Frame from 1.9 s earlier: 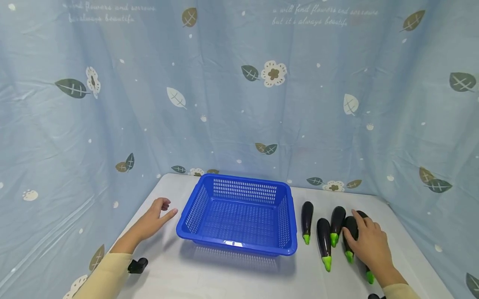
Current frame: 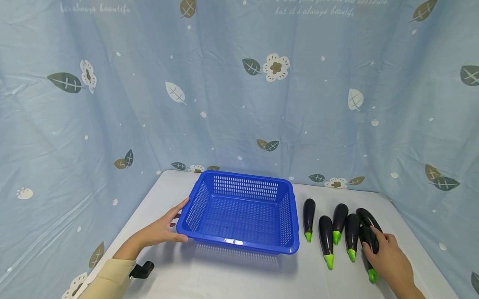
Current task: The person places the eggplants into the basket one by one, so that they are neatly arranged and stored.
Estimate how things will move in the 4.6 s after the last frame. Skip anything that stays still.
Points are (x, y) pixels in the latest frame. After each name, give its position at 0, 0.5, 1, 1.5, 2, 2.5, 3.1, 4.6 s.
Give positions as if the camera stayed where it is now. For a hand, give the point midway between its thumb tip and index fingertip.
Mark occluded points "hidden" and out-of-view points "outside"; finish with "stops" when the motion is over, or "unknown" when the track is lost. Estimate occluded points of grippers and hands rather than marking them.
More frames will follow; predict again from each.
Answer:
dark purple eggplant with green stem: (368, 250) (368, 250) (368, 248) (367, 247) (366, 246) (365, 244) (363, 239) (354, 233)
right hand: (371, 240) (370, 241) (371, 241) (372, 239) (371, 237) (372, 235) (370, 230) (359, 223)

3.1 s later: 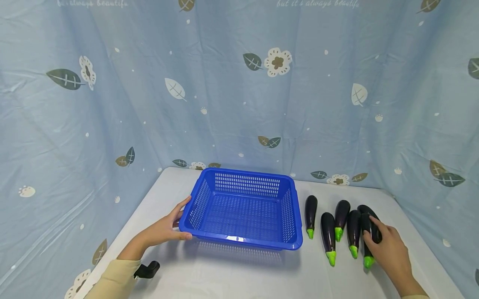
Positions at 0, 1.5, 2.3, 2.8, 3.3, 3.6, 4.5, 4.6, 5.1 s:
dark purple eggplant with green stem: (367, 237) (357, 230) (348, 225) (342, 224) (336, 222) (333, 221) (326, 215) (325, 214) (322, 210)
right hand: (373, 227) (362, 220) (353, 216) (346, 214) (340, 212) (336, 210) (328, 203) (328, 203) (324, 200)

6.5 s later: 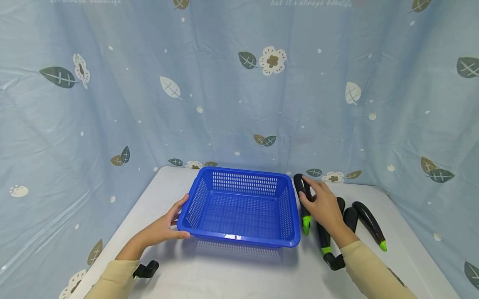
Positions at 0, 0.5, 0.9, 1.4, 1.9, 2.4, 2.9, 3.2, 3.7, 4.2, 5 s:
dark purple eggplant with green stem: (302, 199) (297, 195) (290, 193) (283, 190) (277, 185) (272, 182) (265, 183) (259, 185) (249, 186) (242, 188) (232, 194)
right hand: (303, 186) (296, 184) (288, 182) (280, 178) (275, 173) (270, 170) (263, 171) (256, 173) (245, 174) (238, 177) (225, 184)

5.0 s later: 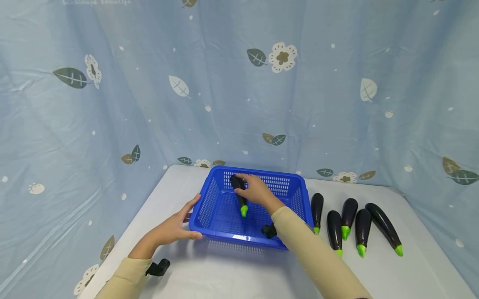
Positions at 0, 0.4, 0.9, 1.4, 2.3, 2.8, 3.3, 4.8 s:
dark purple eggplant with green stem: (240, 194) (234, 197) (230, 201) (227, 205) (222, 207) stops
right hand: (233, 184) (228, 189) (225, 193) (223, 197) (226, 195) (229, 193) (237, 191) (267, 183)

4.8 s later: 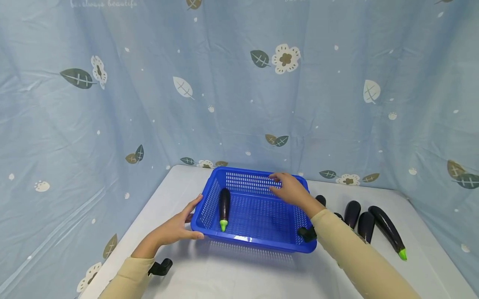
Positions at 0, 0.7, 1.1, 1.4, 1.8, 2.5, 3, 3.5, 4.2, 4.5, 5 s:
right hand: (269, 184) (282, 184) (292, 184) (299, 184) (305, 186) (323, 195) (336, 204) (344, 209) (364, 218) (367, 220) (366, 222)

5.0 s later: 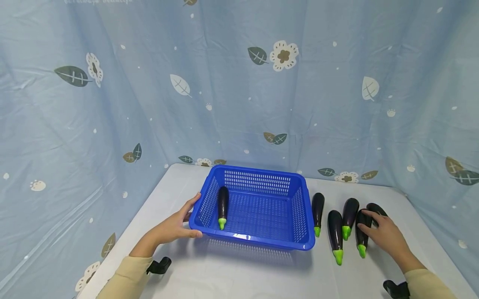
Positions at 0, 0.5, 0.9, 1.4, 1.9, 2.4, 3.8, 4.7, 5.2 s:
dark purple eggplant with green stem: (363, 232) (363, 233) (363, 233) (365, 232) (365, 229) (360, 223) (331, 217) (322, 209) (317, 204)
right hand: (364, 219) (364, 220) (365, 220) (367, 218) (368, 214) (363, 210) (338, 203) (326, 195) (321, 190)

